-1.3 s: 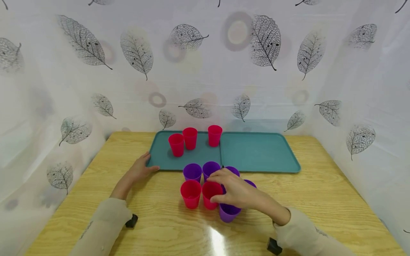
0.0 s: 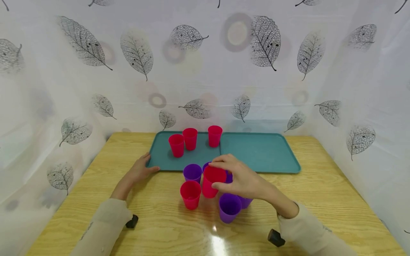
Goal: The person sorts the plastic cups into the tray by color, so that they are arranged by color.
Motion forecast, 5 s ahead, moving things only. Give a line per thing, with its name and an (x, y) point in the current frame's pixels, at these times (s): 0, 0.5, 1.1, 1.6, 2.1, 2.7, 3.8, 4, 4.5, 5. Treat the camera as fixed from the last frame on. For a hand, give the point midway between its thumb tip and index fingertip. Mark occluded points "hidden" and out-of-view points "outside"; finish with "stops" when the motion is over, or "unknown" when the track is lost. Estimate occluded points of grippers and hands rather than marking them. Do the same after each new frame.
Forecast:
red plastic cup: (212, 182) (220, 154) (220, 125) (213, 130) (207, 143) (208, 148) (212, 150) stops
right hand: (211, 176) (220, 146) (221, 116) (211, 123) (205, 137) (205, 143) (211, 137) (211, 135) (206, 150) (200, 178)

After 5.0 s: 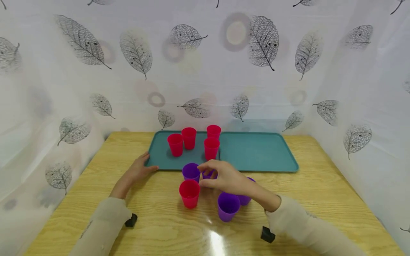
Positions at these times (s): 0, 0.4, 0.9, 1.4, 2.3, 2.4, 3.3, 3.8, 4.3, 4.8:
red plastic cup: (190, 193) (190, 193) (187, 197) (183, 200) (178, 207) (177, 210) (174, 186) (184, 149) (192, 134) (191, 138)
right hand: (199, 177) (195, 185) (190, 192) (182, 197) (177, 206) (175, 209) (174, 180) (184, 141) (191, 125) (190, 132)

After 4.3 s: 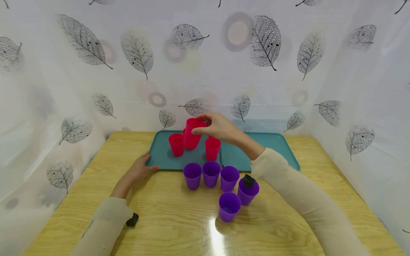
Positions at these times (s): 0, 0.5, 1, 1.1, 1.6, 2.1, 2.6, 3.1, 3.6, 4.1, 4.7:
red plastic cup: (193, 134) (192, 138) (190, 147) (190, 149) (190, 151) stops
right hand: (193, 125) (191, 132) (188, 142) (188, 143) (188, 146) (187, 148) (186, 149) (185, 143) (197, 125) (220, 116) (255, 115)

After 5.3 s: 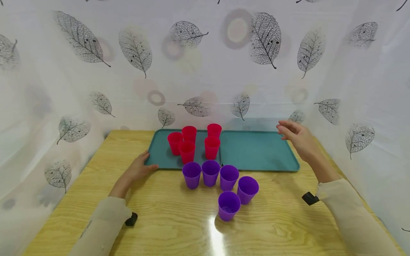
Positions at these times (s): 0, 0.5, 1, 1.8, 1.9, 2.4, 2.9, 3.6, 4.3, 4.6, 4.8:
right hand: (279, 125) (287, 135) (294, 148) (294, 160) stops

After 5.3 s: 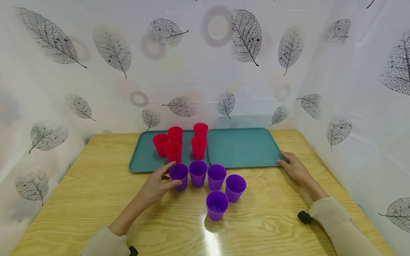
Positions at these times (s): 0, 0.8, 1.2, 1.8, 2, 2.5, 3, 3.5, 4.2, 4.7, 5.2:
purple plastic cup: (179, 176) (172, 179) (168, 168) (187, 140) (198, 134) (216, 131) (221, 139) (223, 148) stops
left hand: (177, 172) (171, 173) (167, 162) (187, 134) (198, 128) (218, 126) (222, 133) (224, 142) (225, 146) (224, 142) (222, 129)

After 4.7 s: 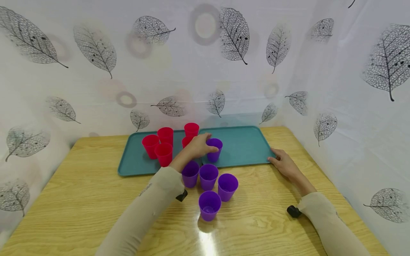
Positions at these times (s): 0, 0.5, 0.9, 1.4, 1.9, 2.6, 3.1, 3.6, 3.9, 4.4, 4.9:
purple plastic cup: (190, 175) (190, 175) (190, 175) (190, 175) (190, 175) (190, 174) (190, 174) (187, 174) (181, 170) (170, 153) (171, 144)
left hand: (215, 141) (212, 129) (200, 136) (187, 152) (185, 164) (189, 170) (190, 169) (188, 170) (182, 166) (170, 149) (171, 138)

